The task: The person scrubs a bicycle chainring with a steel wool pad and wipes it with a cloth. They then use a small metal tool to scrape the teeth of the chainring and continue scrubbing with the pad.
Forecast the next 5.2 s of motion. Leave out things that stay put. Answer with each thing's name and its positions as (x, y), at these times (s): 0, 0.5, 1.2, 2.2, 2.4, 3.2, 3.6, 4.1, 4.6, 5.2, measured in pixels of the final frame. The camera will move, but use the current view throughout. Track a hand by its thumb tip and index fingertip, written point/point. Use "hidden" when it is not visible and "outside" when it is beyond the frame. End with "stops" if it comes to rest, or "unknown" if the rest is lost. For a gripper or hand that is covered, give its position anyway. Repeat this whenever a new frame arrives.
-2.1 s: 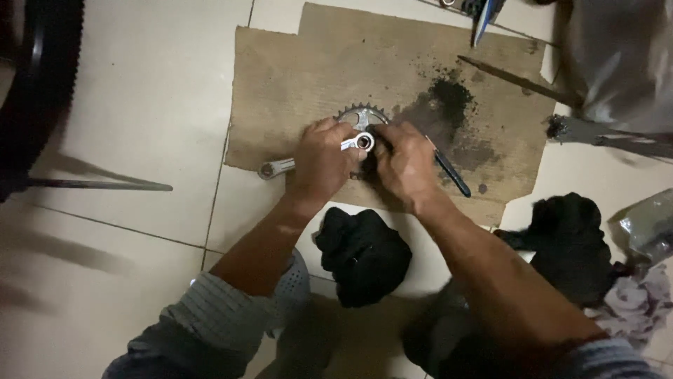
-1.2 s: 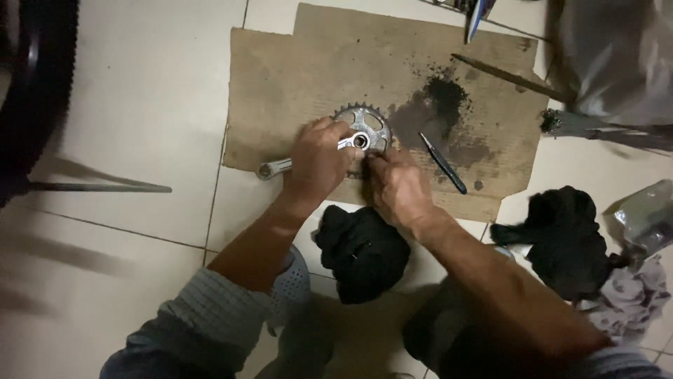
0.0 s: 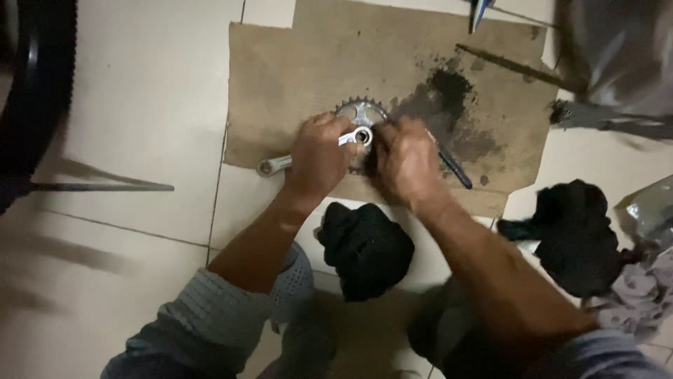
steel wool pad: (375, 142) (377, 154) (378, 156) (450, 236) stops
small black-handled metal tool: (451, 163) (451, 163) (451, 163) (449, 158) (445, 159) (403, 152) (403, 152) (403, 151) stops
left hand: (356, 142)/(354, 129) (359, 143)/(354, 130) (356, 146)/(354, 131) (359, 144)/(347, 119) (364, 149)/(350, 112) (357, 152)/(356, 109) stops
right hand: (380, 144)/(383, 139) (381, 165)/(385, 157) (379, 158)/(380, 149) (439, 173)/(460, 167) (438, 179)/(455, 172) (395, 158)/(393, 151) (392, 156)/(394, 155) (391, 154)/(392, 146) (392, 149)/(389, 140) (389, 150)/(389, 147)

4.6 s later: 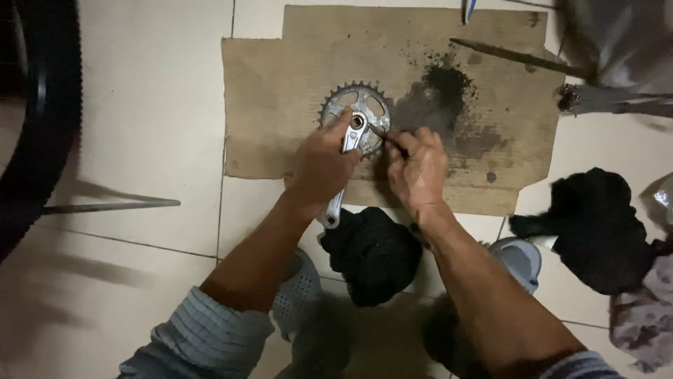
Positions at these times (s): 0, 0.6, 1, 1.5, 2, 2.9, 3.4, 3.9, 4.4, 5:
right hand: (392, 146)/(388, 137) (389, 147)/(389, 144) (392, 150)/(390, 145) (393, 156)/(392, 148) (393, 155)/(390, 144) (396, 154)/(397, 149) stops

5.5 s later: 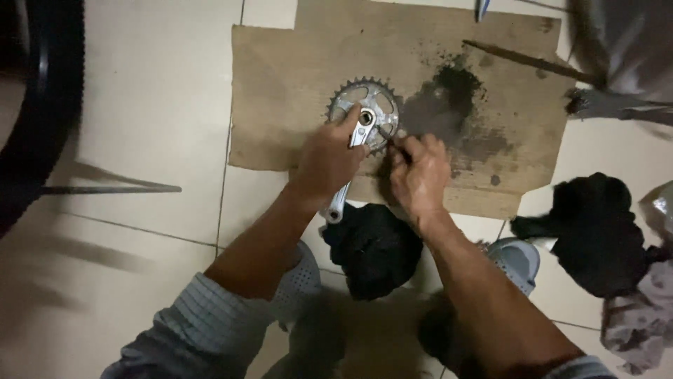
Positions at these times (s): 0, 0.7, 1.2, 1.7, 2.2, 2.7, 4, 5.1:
small black-handled metal tool: (402, 152) (398, 152) (398, 152) (399, 152) (402, 146) (402, 148) (394, 145) (384, 144)
right hand: (397, 158)/(395, 149) (398, 161)/(395, 154) (397, 162)/(394, 154) (392, 152)/(392, 146) (394, 152)/(398, 148) (393, 149)/(395, 146) (388, 145)/(392, 143) (384, 141)/(381, 137)

